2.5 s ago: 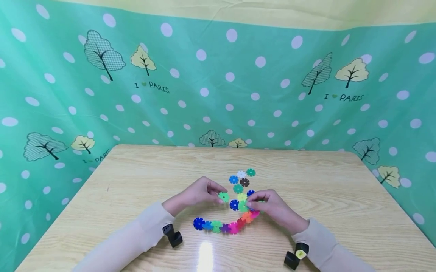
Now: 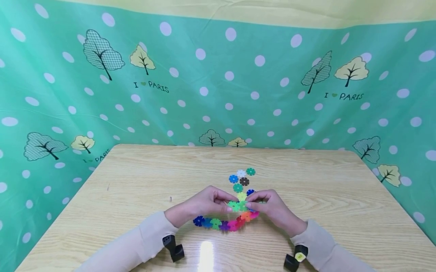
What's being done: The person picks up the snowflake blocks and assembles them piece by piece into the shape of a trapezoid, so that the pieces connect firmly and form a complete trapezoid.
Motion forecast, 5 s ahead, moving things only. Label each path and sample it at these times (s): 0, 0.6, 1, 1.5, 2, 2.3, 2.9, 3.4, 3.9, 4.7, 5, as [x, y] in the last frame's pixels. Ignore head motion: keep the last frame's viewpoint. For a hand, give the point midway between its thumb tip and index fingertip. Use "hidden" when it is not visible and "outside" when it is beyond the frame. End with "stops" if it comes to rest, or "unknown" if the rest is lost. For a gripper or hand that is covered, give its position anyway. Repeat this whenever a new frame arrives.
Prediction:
light green snowflake block: [234, 206] [234, 205] [233, 206] [234, 206] [235, 205] [235, 204] [240, 210] stops
dark blue snowflake block: [234, 204] [234, 204] [234, 204] [234, 204] [234, 204] [234, 204] [234, 204] [234, 204] [234, 204] [226, 198] [227, 201]
left hand: [232, 208] [232, 208] [233, 210] [233, 209] [235, 210] [234, 208] [225, 201] [232, 206] [232, 206] [222, 200] [222, 203]

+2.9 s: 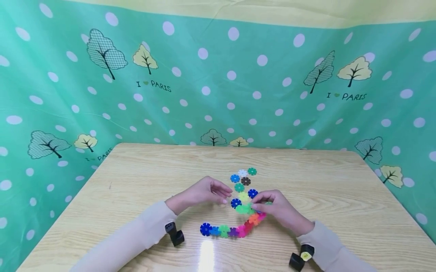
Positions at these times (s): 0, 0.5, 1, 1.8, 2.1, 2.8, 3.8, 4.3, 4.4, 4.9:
dark blue snowflake block: [236, 203] [236, 203] [236, 203] [227, 197] [229, 200] [232, 205] [236, 204] stops
left hand: [226, 201] [233, 206] [233, 206] [224, 199] [224, 203] [227, 208] [231, 207] stops
right hand: [248, 208] [250, 209] [249, 210] [249, 208] [249, 207] [249, 206] [242, 210] stops

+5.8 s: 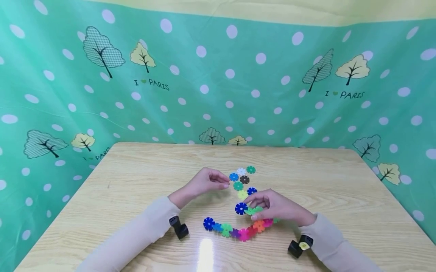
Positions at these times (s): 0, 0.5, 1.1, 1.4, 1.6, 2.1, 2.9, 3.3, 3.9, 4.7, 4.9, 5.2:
light blue snowflake block: [234, 177] [234, 177] [234, 177] [234, 177] [231, 177] [226, 184] [228, 201] [230, 202] [232, 202] [236, 201] [236, 200] [235, 204]
left hand: [225, 186] [228, 177] [231, 177] [230, 178] [229, 178] [223, 185] [224, 204] [227, 205] [228, 204] [230, 205] stops

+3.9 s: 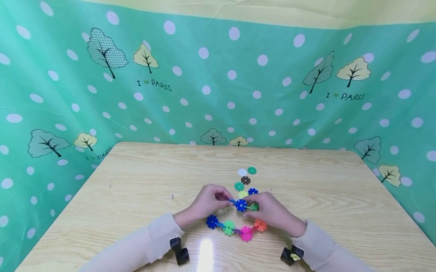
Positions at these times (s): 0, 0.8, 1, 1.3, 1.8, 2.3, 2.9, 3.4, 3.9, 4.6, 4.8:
multicolored snowflake block chain: [260, 224] [264, 222] [264, 222] [266, 224] [265, 228] [268, 230] [269, 230] [269, 231] [270, 231] [270, 228] [269, 228]
dark blue snowflake block: [241, 206] [243, 204] [243, 203] [243, 206] [245, 208] [248, 209] stops
light blue snowflake block: [233, 202] [237, 201] [237, 200] [237, 204] [238, 205] stops
teal green snowflake block: [239, 187] [239, 187] [239, 187] [239, 187] [239, 187] [239, 187] [240, 186] [238, 188] [231, 189] [228, 200] [229, 201]
left hand: [230, 205] [232, 205] [232, 206] [233, 207] [235, 205] [234, 188] [236, 187] [235, 188] [230, 191] [225, 201] [226, 202]

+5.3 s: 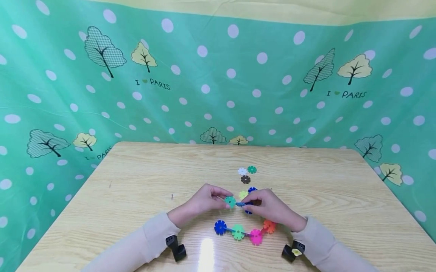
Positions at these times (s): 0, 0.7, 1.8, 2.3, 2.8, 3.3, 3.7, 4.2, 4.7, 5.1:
multicolored snowflake block chain: [270, 226] [269, 226] [269, 227] [271, 227] [270, 228] [275, 230] [282, 228] [283, 227] [282, 228] [279, 226]
dark blue snowflake block: [249, 209] [249, 210] [249, 211] [250, 211] [249, 211] [254, 213] [261, 212] [261, 212] [260, 213] [258, 210]
light blue snowflake block: [240, 204] [240, 205] [240, 207] [241, 207] [241, 207] [246, 208] [253, 209] [254, 207] [252, 208] [250, 205]
teal green snowflake block: [230, 202] [231, 204] [232, 207] [233, 208] [234, 208] [237, 208] [245, 209] [246, 208] [243, 209] [242, 206]
left hand: [228, 204] [228, 203] [229, 205] [230, 205] [231, 206] [232, 204] [238, 196] [241, 196] [241, 198] [234, 200]
right hand: [238, 210] [238, 210] [238, 211] [239, 211] [238, 212] [243, 213] [250, 214] [250, 212] stops

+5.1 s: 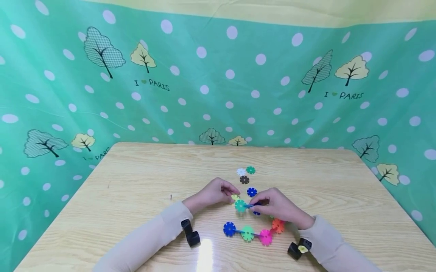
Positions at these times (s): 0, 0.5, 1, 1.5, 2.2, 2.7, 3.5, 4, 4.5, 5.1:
multicolored snowflake block chain: [278, 226] [276, 224] [274, 223] [273, 222] [274, 225] [274, 224] [277, 225] [282, 226] [288, 226] [291, 227]
light blue snowflake block: [249, 206] [248, 203] [247, 200] [246, 200] [248, 201] [249, 199] [248, 202] [252, 203] [259, 206] [262, 210]
teal green snowflake block: [240, 206] [240, 203] [238, 200] [237, 200] [239, 200] [240, 199] [241, 202] [245, 204] [251, 206] [254, 210]
yellow snowflake block: [235, 198] [226, 199] [227, 197] [229, 196] [232, 196] [233, 195] [235, 198] [240, 200] [242, 204] [245, 208]
left hand: [233, 200] [223, 199] [223, 198] [225, 198] [227, 198] [227, 198] [229, 201] [233, 199] [242, 190] [252, 193]
right hand: [246, 211] [245, 209] [244, 207] [243, 206] [236, 204] [235, 203] [237, 205] [242, 207] [248, 210] [250, 214]

